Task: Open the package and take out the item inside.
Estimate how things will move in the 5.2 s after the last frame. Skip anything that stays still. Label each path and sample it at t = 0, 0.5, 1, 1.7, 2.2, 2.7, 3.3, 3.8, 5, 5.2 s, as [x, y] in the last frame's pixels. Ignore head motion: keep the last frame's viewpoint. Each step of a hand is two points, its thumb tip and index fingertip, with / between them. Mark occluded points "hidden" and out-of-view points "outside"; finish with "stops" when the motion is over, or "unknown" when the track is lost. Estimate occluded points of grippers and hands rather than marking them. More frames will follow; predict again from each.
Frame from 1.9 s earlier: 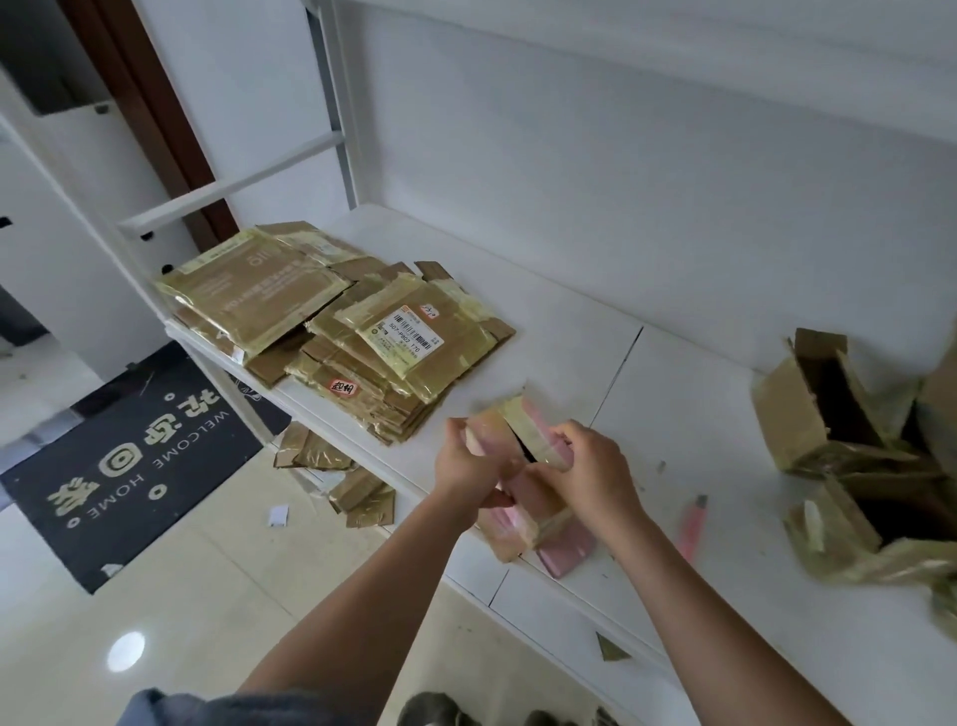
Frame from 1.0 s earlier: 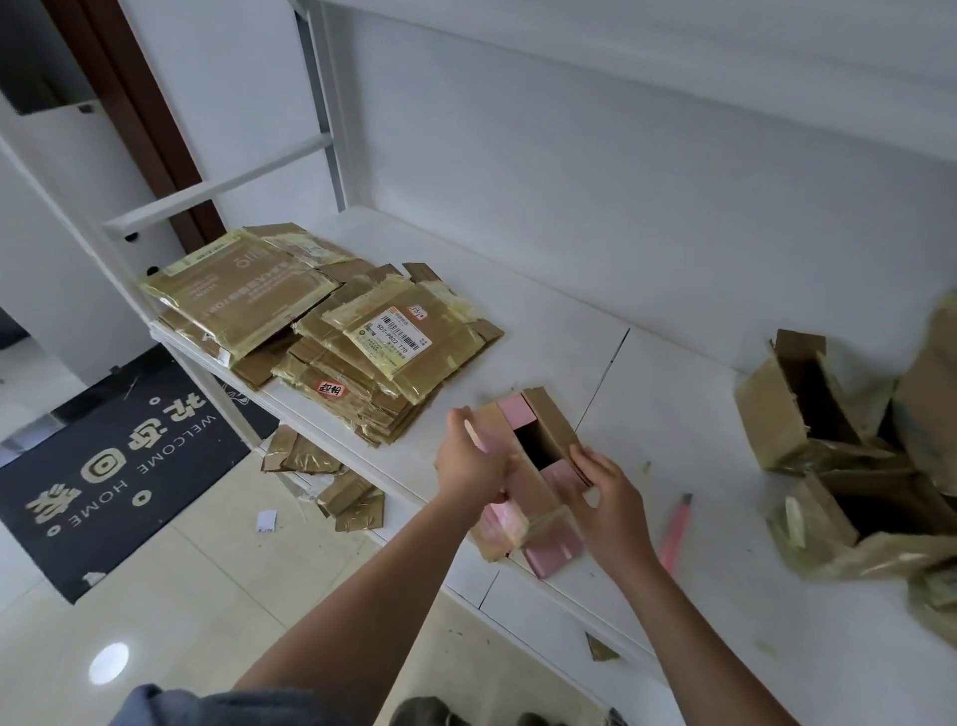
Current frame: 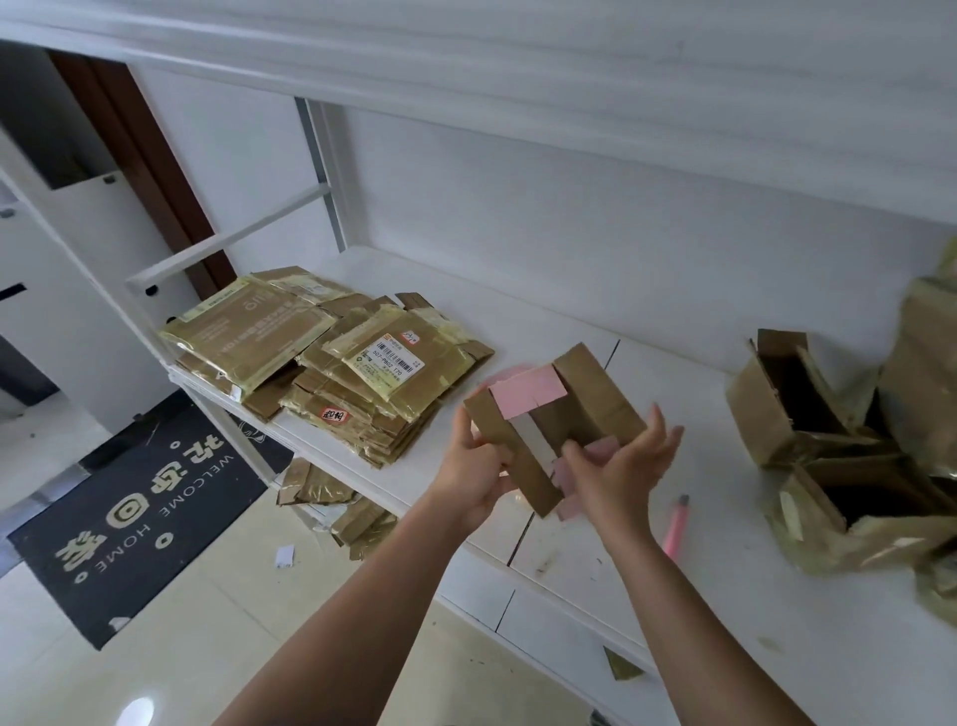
small pink cardboard box: [553, 427] [542, 444] [522, 495] [541, 462] [466, 363] [386, 350] [394, 373] [398, 381] [389, 357] [397, 349]
left hand: [509, 465]/[503, 391] [510, 435]/[481, 402] [465, 503]/[455, 491] [479, 445]/[476, 437] [414, 373]/[396, 375] [346, 369]/[277, 351] [365, 389]/[345, 356] [365, 389]/[348, 359] [369, 353]/[344, 341] [396, 329]/[386, 323]
right hand: [568, 447]/[648, 407] [616, 473]/[606, 407] [589, 552]/[542, 522] [567, 499]/[556, 452] [493, 381]/[541, 348] [406, 348]/[439, 313] [393, 369]/[400, 345] [365, 341]/[376, 320] [409, 345]/[400, 329] [440, 337]/[436, 316]

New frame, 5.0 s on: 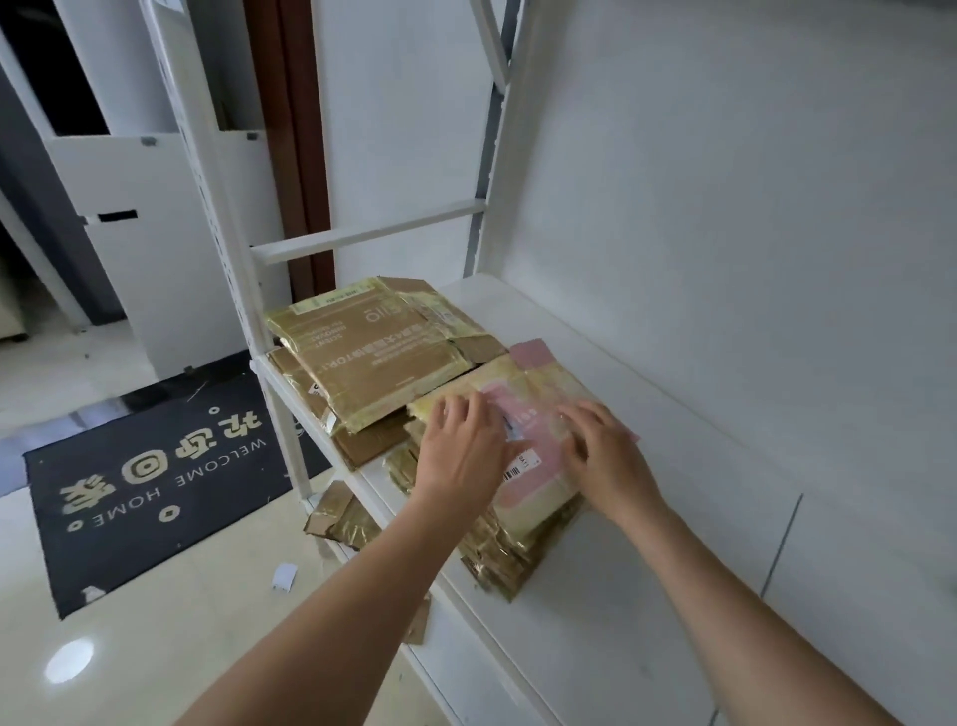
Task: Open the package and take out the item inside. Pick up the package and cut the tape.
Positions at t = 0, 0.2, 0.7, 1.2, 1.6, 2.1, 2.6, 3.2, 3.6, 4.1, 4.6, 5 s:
small pink cardboard box: [520, 431] [559, 441] stops
small taped brown cardboard box: outside outside outside [947, 599] [749, 594] [734, 700] [742, 708] [739, 716] [740, 709] [735, 703] [723, 700] [691, 682]
left hand: [526, 437]/[488, 404] [612, 441]/[576, 414] outside/[935, 648] outside/[919, 658] outside/[944, 626] outside outside/[858, 706] outside/[822, 686] outside/[823, 693] outside/[815, 686] outside outside/[823, 702]
right hand: [571, 437]/[559, 410] [638, 454]/[633, 419] outside outside outside/[924, 697] outside outside [908, 689]/[923, 714] [884, 697]/outside outside outside outside

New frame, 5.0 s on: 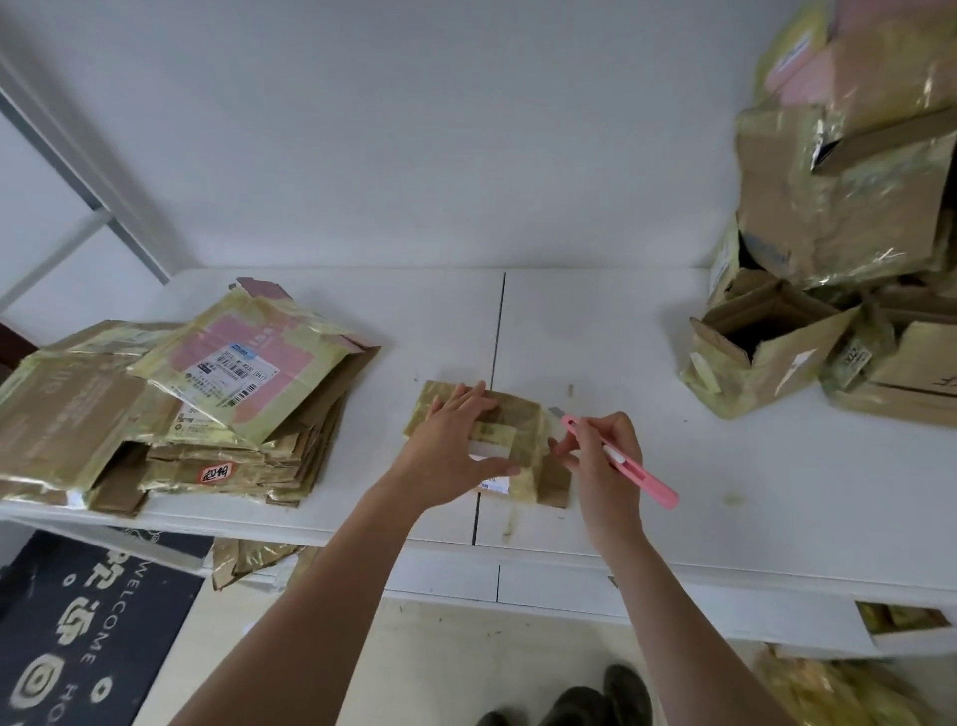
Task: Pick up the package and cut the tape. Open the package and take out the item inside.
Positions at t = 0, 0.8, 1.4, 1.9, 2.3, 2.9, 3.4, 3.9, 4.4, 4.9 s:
small taped brown cardboard box: [493, 443] [485, 444] [487, 444] [482, 435] [455, 445] [452, 444] [450, 447] [448, 451] [428, 457] [421, 464]
pink utility knife: [618, 458] [586, 519] [593, 435] [536, 393] [535, 446] [525, 403] [550, 442] [588, 470] [451, 472] [451, 472]
left hand: [521, 463]/[496, 394] [515, 462]/[495, 397] [505, 478]/[516, 406] [415, 468]/[479, 442] [467, 446]/[465, 396] [474, 436]/[468, 396] [472, 440]/[468, 397] [424, 452]/[457, 414] [415, 457]/[359, 405] [406, 458]/[370, 418]
right hand: [576, 420]/[580, 436] [555, 471]/[569, 492] [581, 393]/[585, 405] [527, 359]/[533, 368] [531, 419]/[536, 430] [521, 393]/[527, 407] [530, 431]/[540, 445] [615, 448]/[591, 425] [449, 429]/[438, 405] [412, 439]/[439, 410]

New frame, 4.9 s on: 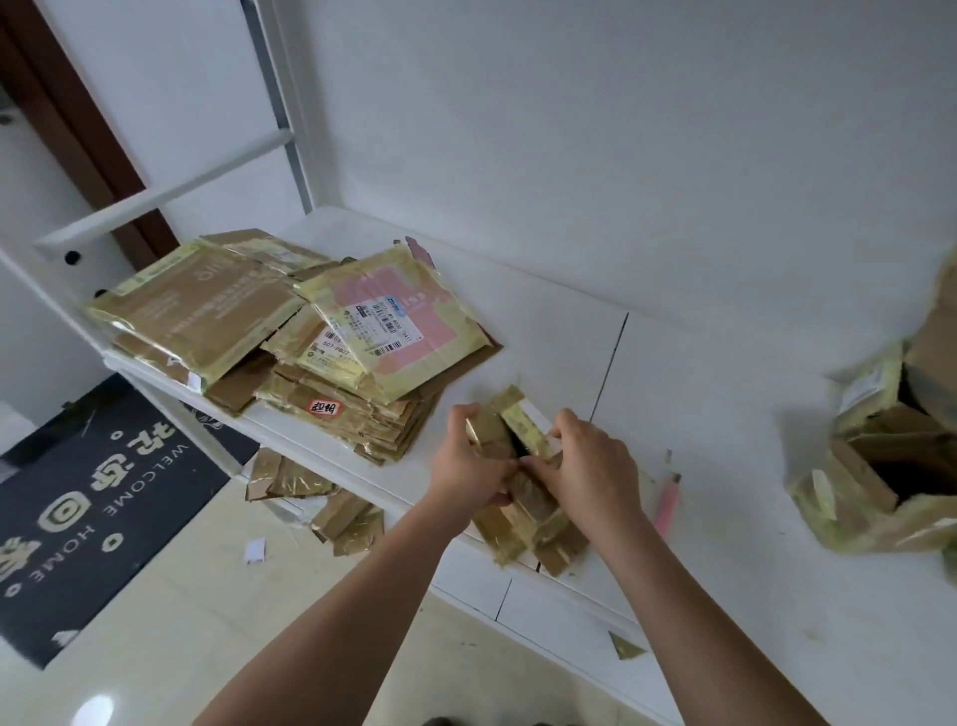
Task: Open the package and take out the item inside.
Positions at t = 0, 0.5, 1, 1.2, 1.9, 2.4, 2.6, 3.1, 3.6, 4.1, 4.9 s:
small taped brown cardboard box: [520, 476] [527, 478] [539, 478] [542, 475] [546, 459] [548, 461] [534, 459] [549, 483] [554, 485] [553, 476] [550, 522]
left hand: [510, 465]/[485, 414] [497, 464]/[486, 414] [499, 468]/[493, 413] [505, 460]/[506, 410] [525, 432]/[527, 402] [498, 425]/[507, 401] [504, 420]/[502, 396] [556, 451]/[518, 414] [561, 457]/[537, 417] [538, 455]/[520, 381] [557, 451]/[562, 460]
right hand: [520, 449]/[552, 431] [550, 437]/[568, 449] [554, 421]/[564, 432] [524, 419]/[552, 378] [570, 418]/[571, 372] [590, 419]/[603, 405] [568, 460]/[576, 429] [590, 477]/[587, 434] [594, 479]/[590, 437] [599, 464]/[601, 463] [598, 481]/[594, 477]

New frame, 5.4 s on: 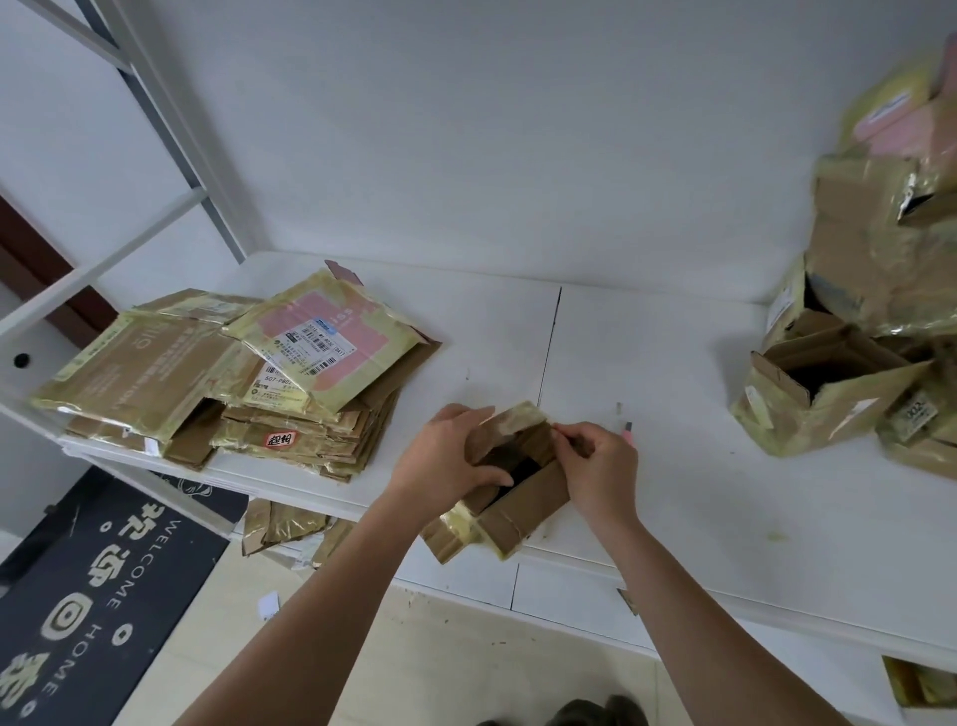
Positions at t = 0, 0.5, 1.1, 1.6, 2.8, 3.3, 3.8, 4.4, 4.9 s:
small pink cardboard box: [325, 337] [325, 337] [325, 337] [325, 337] [325, 337] [325, 337] [325, 337] [325, 337] [305, 339]
small taped brown cardboard box: [505, 482] [519, 454] [512, 453] [546, 370] [521, 417] [500, 451] [503, 448] [505, 396] [434, 298]
left hand: [510, 471]/[493, 413] [497, 453]/[469, 455] [458, 454]/[453, 470] [505, 439]/[522, 424] [451, 415]/[431, 385] [455, 487]/[440, 449] [455, 484]/[442, 457] [442, 381]/[453, 355] [300, 347]/[274, 362]
right hand: [553, 433]/[547, 432] [498, 470]/[543, 415] [511, 477]/[543, 410] [564, 388]/[617, 382] [595, 429]/[574, 380] [532, 488]/[501, 470] [504, 459]/[515, 419] [547, 399]/[553, 335] [481, 311]/[479, 307]

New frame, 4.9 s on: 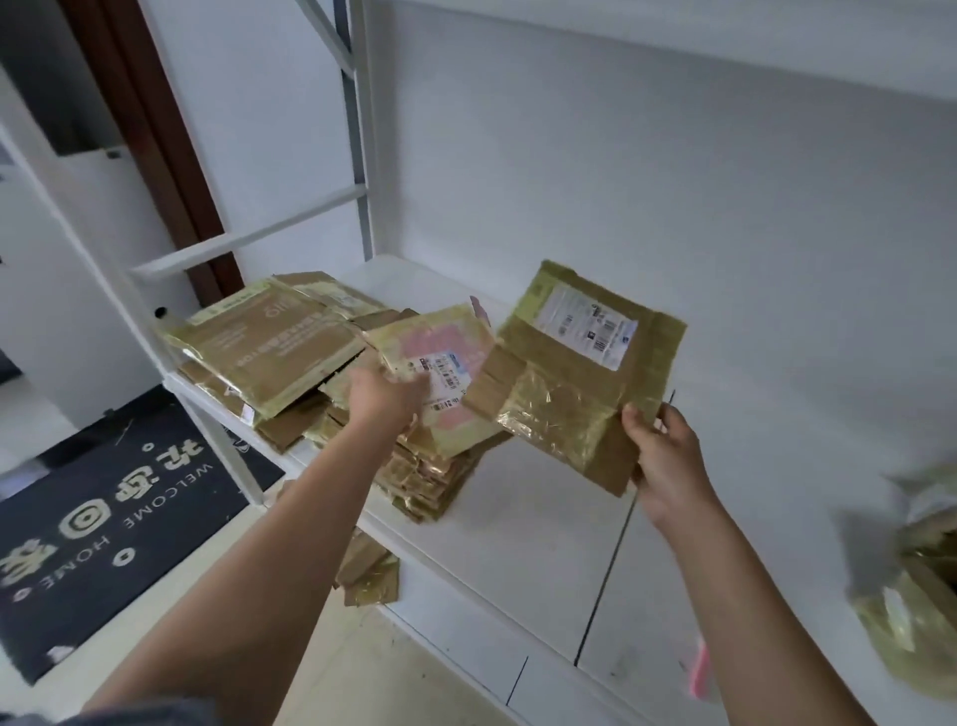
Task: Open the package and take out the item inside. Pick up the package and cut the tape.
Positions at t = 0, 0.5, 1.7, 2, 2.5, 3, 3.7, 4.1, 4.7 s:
small pink cardboard box: [441, 374] [369, 364] [346, 410] stops
small taped brown cardboard box: [577, 374] [473, 360] [449, 379] [448, 386] [433, 404] [429, 403] [431, 360] [447, 346] [447, 346]
left hand: [428, 377]/[397, 382] [399, 417]/[400, 392] [317, 428]/[309, 397] [409, 390]/[404, 362] [402, 403]/[390, 364] [405, 403]/[387, 368] [408, 368]/[391, 314] [601, 431]/[579, 419] [873, 578]/[830, 559]
right hand: [624, 405]/[623, 401] [502, 376]/[518, 392] [475, 396]/[496, 404] [457, 411]/[476, 415] [430, 370]/[440, 341] [434, 379]/[448, 353] [469, 364]/[460, 350] [642, 454]/[643, 433] [953, 646]/outside

